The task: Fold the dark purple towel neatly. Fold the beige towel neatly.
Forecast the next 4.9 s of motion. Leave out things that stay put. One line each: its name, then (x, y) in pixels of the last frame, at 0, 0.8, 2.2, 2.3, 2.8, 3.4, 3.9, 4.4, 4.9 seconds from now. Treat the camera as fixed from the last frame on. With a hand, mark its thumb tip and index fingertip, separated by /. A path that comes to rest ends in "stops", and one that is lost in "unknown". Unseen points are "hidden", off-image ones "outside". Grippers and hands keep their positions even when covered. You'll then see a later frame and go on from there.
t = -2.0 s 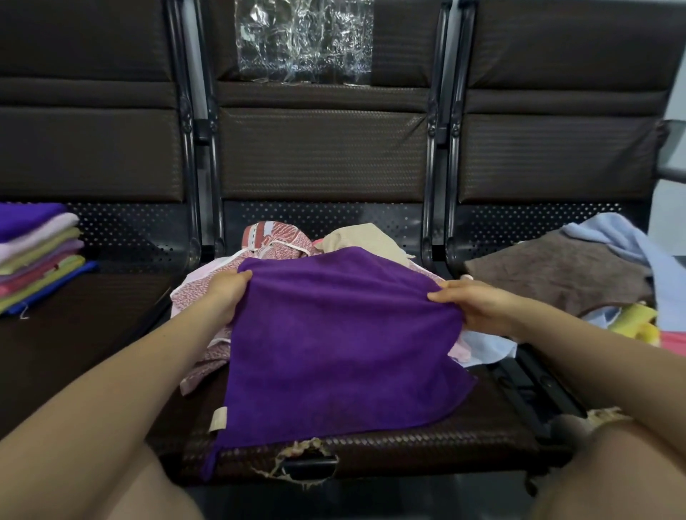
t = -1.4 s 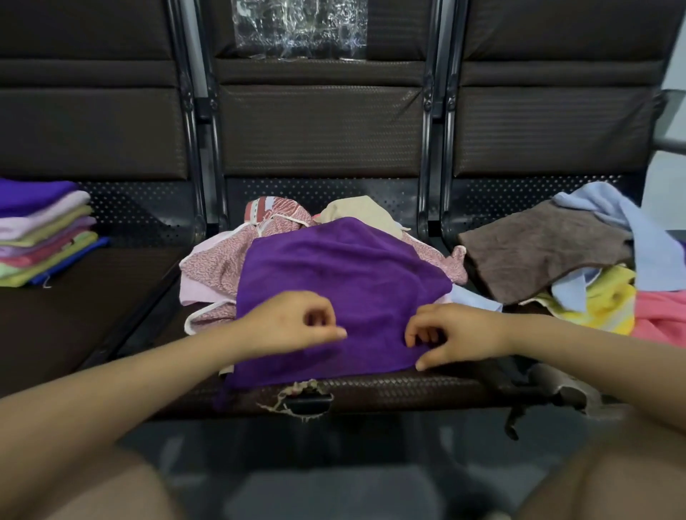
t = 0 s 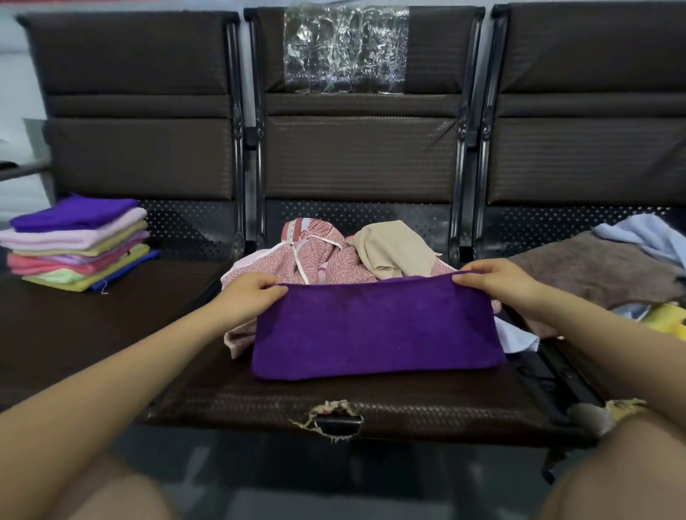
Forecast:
dark purple towel: (377, 327) (369, 319) (260, 256) (217, 246) (85, 206) stops
beige towel: (394, 249) (394, 249) (394, 249) (394, 249) (394, 249) (394, 249) (391, 249) (384, 233) (373, 228)
left hand: (284, 287)/(279, 303) (267, 309)/(266, 318) (214, 242)/(219, 244) (168, 229)/(170, 233) (26, 194)/(19, 197) (235, 229)/(247, 250) (345, 258)/(352, 270) (360, 227)/(368, 232) (317, 200)/(318, 219)
right hand: (453, 279)/(452, 283) (433, 278)/(430, 280) (258, 217)/(254, 225) (220, 207)/(216, 212) (112, 199)/(113, 203) (283, 263)/(276, 275) (421, 258)/(422, 276) (413, 235)/(416, 239) (429, 201)/(435, 225)

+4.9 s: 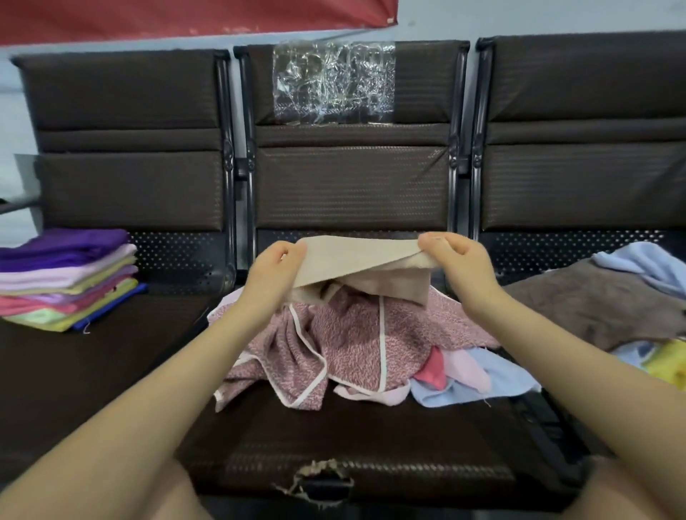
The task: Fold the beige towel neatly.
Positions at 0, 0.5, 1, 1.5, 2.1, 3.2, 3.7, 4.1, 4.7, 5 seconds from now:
beige towel: (362, 266) (361, 300) (298, 373) (353, 389) (356, 364) (338, 347) (345, 368) (344, 401) (350, 361) (348, 368)
left hand: (302, 239)/(304, 258) (297, 274)/(289, 284) (180, 164)/(200, 188) (282, 281)/(283, 300) (310, 293)/(301, 283) (336, 358)/(318, 361) (289, 349)/(294, 356) (275, 341)/(283, 357) (298, 319)/(293, 321) (271, 321)/(269, 316)
right hand: (419, 239)/(427, 263) (427, 216)/(417, 226) (418, 184)/(400, 199) (407, 275)/(423, 292) (410, 288)/(407, 281) (398, 343)/(424, 353) (432, 347)/(424, 359) (430, 345)/(436, 367) (412, 321)/(423, 325) (426, 324)/(438, 331)

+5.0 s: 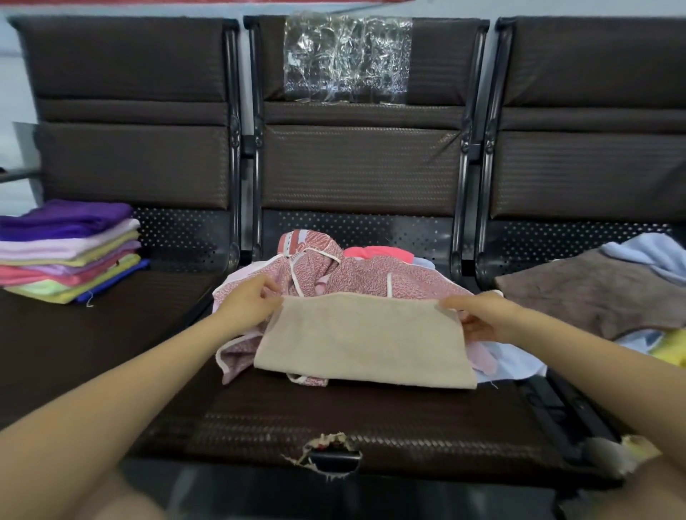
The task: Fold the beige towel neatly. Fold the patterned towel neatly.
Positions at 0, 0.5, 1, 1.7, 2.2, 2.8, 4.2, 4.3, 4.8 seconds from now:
beige towel: (364, 339) (378, 330) (350, 333) (343, 344) (331, 345) (285, 312) (72, 205) stops
left hand: (279, 297)/(277, 293) (294, 320)/(277, 332) (289, 314)/(300, 319) (305, 330)/(301, 342) (290, 323)/(282, 331) (243, 316)/(249, 312) (134, 240)/(139, 252) (196, 251)/(200, 262) (326, 291)/(328, 299)
right hand: (435, 305)/(446, 312) (454, 305)/(447, 310) (381, 275)/(380, 275) (377, 298)/(379, 305) (352, 329)/(362, 340) (295, 301)/(294, 304) (224, 249)/(219, 255) (265, 260)/(263, 266) (418, 289)/(414, 298)

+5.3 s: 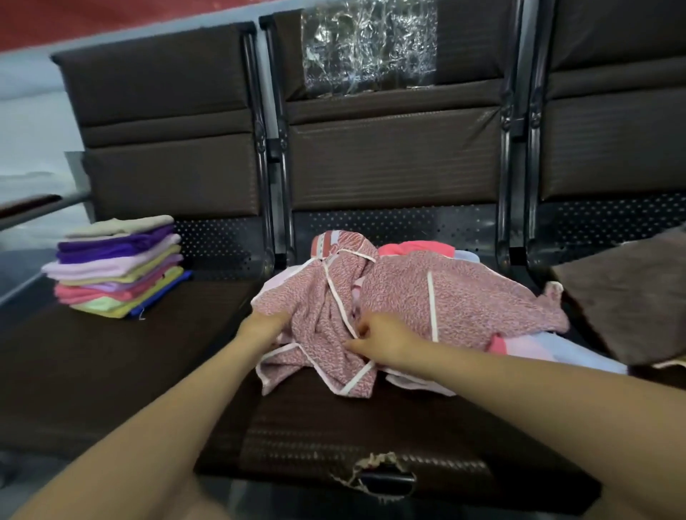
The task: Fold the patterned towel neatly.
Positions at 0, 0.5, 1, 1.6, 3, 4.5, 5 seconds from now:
pink patterned towel with white trim: (314, 316) (338, 307) (390, 292) (385, 325) (444, 381) (413, 356) (428, 366)
left hand: (285, 312)/(276, 322) (309, 307)/(309, 307) (318, 243)/(315, 256) (323, 298)/(321, 309) (323, 295)/(336, 300) (320, 242)/(336, 236) (366, 267)/(363, 280)
right hand: (343, 344)/(361, 348) (380, 256)/(361, 260) (470, 203)/(462, 206) (438, 340)/(441, 343) (559, 238)/(549, 249) (488, 237)/(485, 249) (520, 251)/(516, 272)

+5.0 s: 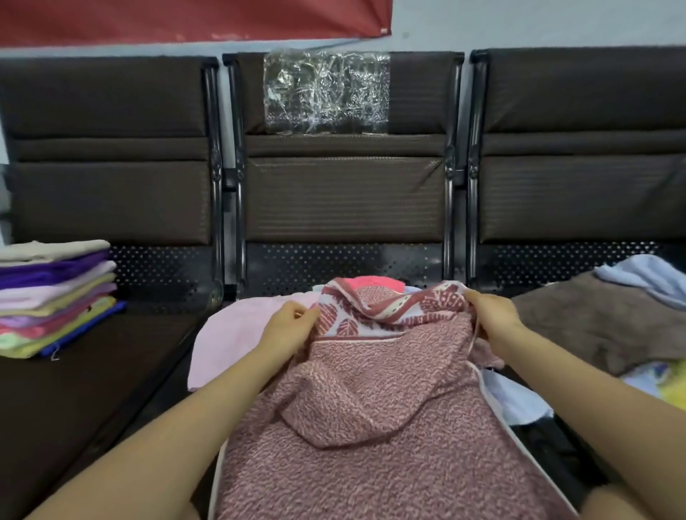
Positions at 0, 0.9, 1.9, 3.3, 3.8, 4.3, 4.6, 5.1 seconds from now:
pink patterned towel with white trim: (375, 407) (373, 413) (363, 382) (348, 412) (350, 403) (340, 398) (339, 383) (338, 381)
left hand: (317, 303)/(314, 316) (309, 298)/(292, 306) (265, 253)/(273, 261) (316, 368)/(312, 378) (363, 440)/(342, 427) (324, 433)/(325, 440) (326, 376)/(334, 396) (374, 414)/(327, 414)
right hand: (461, 290)/(458, 310) (438, 303)/(432, 313) (439, 260)/(432, 265) (372, 457)/(383, 424) (387, 422)/(405, 426) (343, 448)/(371, 444) (340, 414)/(353, 428) (384, 307)/(365, 323)

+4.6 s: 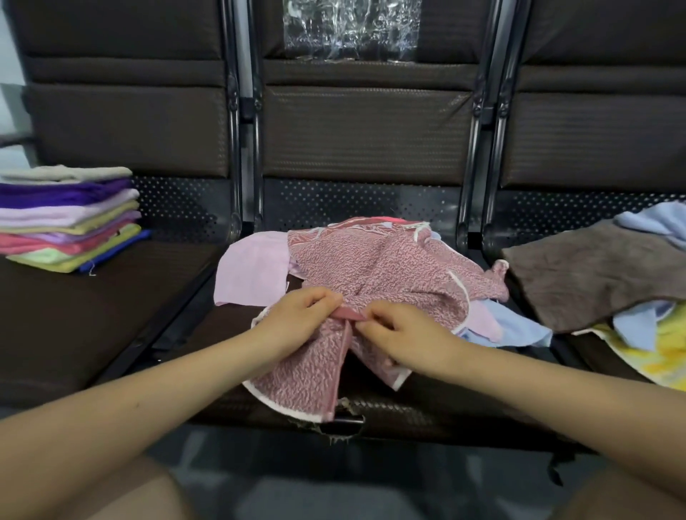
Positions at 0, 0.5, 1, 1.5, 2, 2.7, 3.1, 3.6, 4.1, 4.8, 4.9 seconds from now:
pink patterned towel with white trim: (354, 300) (353, 297) (352, 293) (368, 284) (365, 285) (354, 289) (363, 286) (386, 363) (377, 314) (381, 320) (382, 318)
left hand: (342, 294)/(347, 313) (385, 322)/(342, 323) (375, 361)/(367, 332) (360, 312)/(361, 321) (320, 259)/(318, 265) (321, 255)/(328, 257) (313, 235)/(321, 234) (297, 313)/(302, 326) (306, 247)/(312, 253) (339, 258)/(322, 279) (326, 257)/(311, 274)
right hand: (353, 325)/(364, 338) (400, 234)/(381, 248) (421, 225)/(401, 228) (444, 246)/(436, 248) (457, 237)/(450, 240) (394, 239)/(393, 241) (418, 242)/(414, 244) (454, 312)/(448, 320) (447, 236)/(446, 245) (432, 259)/(434, 263) (437, 249)/(438, 250)

